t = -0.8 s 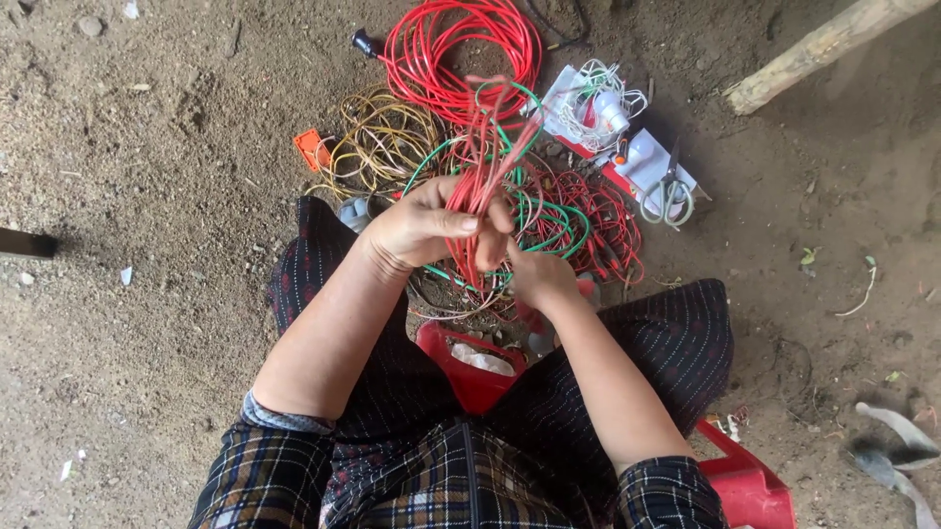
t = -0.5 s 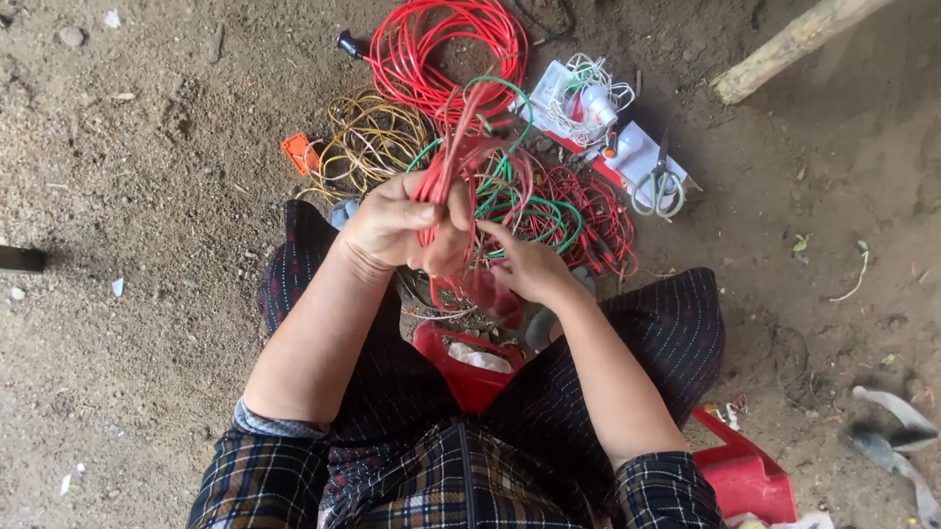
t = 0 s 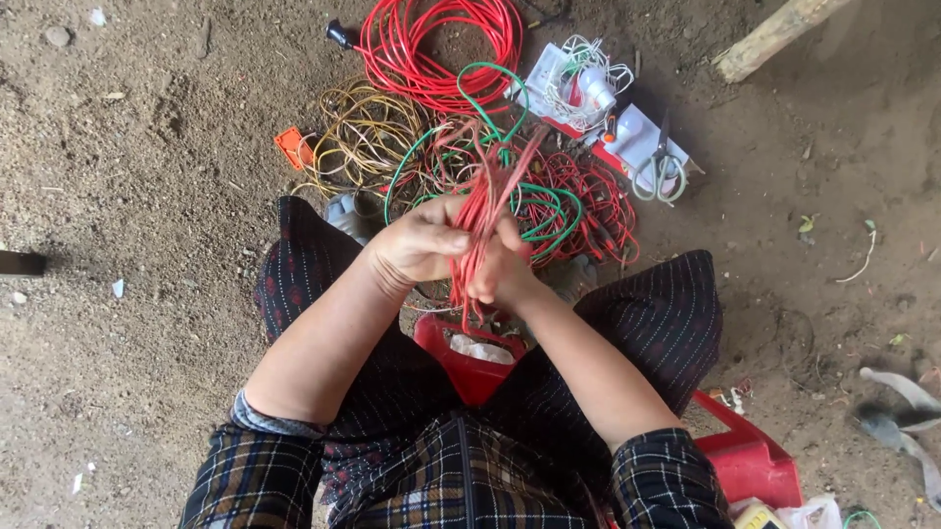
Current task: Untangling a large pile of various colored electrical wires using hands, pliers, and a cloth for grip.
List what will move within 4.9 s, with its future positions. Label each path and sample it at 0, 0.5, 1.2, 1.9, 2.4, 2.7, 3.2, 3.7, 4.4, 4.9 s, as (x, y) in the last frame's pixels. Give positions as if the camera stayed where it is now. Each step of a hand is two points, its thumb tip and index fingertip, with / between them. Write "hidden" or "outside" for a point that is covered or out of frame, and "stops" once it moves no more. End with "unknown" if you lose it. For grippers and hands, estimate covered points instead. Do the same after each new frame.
bundle of thin pale red wire: (481, 217) (435, 190) (541, 276) (304, 135) (474, 221) (479, 208) (455, 177) (413, 175) (520, 219) (526, 216)
red cloth rag: (493, 294) (479, 293) (542, 275) (536, 307) (539, 174) (541, 186) (555, 237) (525, 231) (517, 234) (544, 285)
left hand: (473, 243)/(504, 244) (432, 191)/(455, 210) (501, 351)/(516, 424) outside/(186, 12) (503, 183)/(505, 204) (517, 172)/(511, 183) (477, 142)/(485, 171) (490, 166)/(492, 183) (547, 261)/(536, 277) (543, 252)/(526, 273)
right hand: (451, 275)/(456, 271) (467, 278)/(470, 264) (479, 241)/(485, 184) (519, 276)/(516, 285) (522, 224)/(508, 203) (524, 221)/(506, 192) (579, 216)/(589, 161) (555, 212)/(588, 146) (527, 220)/(519, 205) (540, 203)/(544, 188)

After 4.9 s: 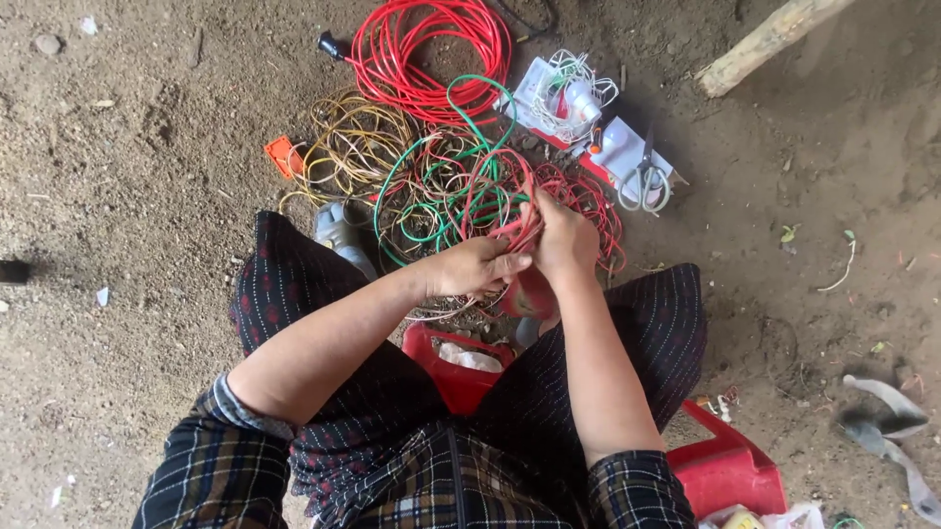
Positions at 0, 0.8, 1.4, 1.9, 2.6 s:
bundle of thin pale red wire: (512, 223) (509, 197) (508, 222) (448, 173) (410, 158)
red cloth rag: (529, 291) (532, 212) (541, 192) (539, 203) (492, 261)
left hand: (528, 258)/(512, 279) (510, 203)/(507, 229) (513, 241)/(515, 259) (473, 190)/(468, 186) (431, 147)/(429, 149)
right hand: (525, 210)/(530, 196) (508, 228)/(582, 145) (555, 196)/(600, 140) (517, 219)/(564, 150) (490, 254)/(486, 243)

